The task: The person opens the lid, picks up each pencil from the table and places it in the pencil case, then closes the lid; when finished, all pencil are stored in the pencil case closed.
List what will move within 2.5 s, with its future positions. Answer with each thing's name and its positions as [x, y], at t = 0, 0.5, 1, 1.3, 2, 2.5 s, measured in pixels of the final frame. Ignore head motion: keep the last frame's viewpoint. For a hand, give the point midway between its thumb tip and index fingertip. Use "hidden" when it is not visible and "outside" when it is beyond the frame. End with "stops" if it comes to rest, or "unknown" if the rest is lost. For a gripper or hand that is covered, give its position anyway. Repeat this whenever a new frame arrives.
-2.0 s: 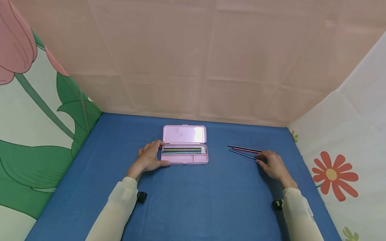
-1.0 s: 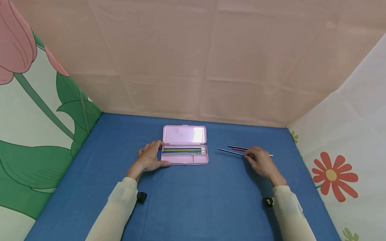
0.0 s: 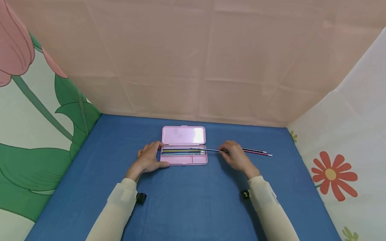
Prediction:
blue pencil: [210, 150] [198, 149] [186, 149] [183, 149] stops
right hand: [217, 152] [206, 150] [194, 148] [189, 149] stops

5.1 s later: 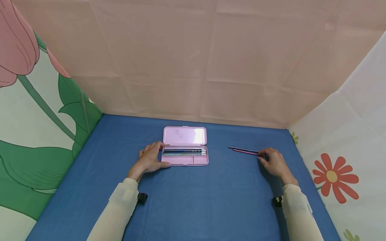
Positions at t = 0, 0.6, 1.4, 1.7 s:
red pencil: [253, 154] [252, 157] [237, 152] [225, 151]
right hand: [256, 156] [256, 159] [240, 154] [230, 152]

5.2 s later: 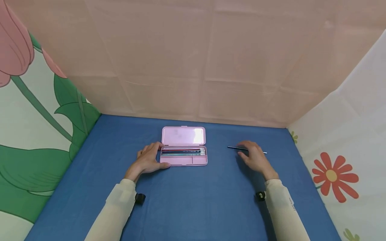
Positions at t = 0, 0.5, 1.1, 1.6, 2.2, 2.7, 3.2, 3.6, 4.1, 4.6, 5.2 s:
blue pencil: [247, 150] [247, 150] [247, 153] [246, 152] [234, 150] [219, 148] [201, 147] [188, 146] [183, 146] stops
right hand: [235, 149] [247, 150] [247, 154] [246, 153] [235, 151] [220, 149] [206, 148] [195, 146] [187, 146] [183, 146] [182, 146]

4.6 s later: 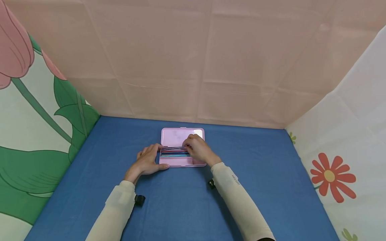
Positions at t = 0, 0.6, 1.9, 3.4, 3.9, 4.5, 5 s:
left hand: [164, 156] [164, 156] [164, 156] [163, 155] [163, 155] [158, 149] [169, 151]
right hand: [182, 147] [181, 147] [201, 132] [199, 131] [200, 133] [199, 144] [193, 153]

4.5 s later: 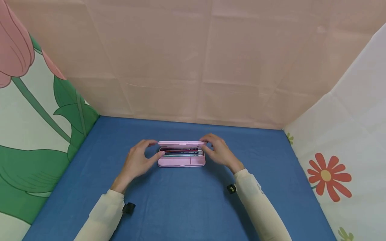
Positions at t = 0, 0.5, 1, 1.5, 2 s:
left hand: [157, 149] [168, 151] [170, 152] stops
right hand: [197, 144] [192, 153] stops

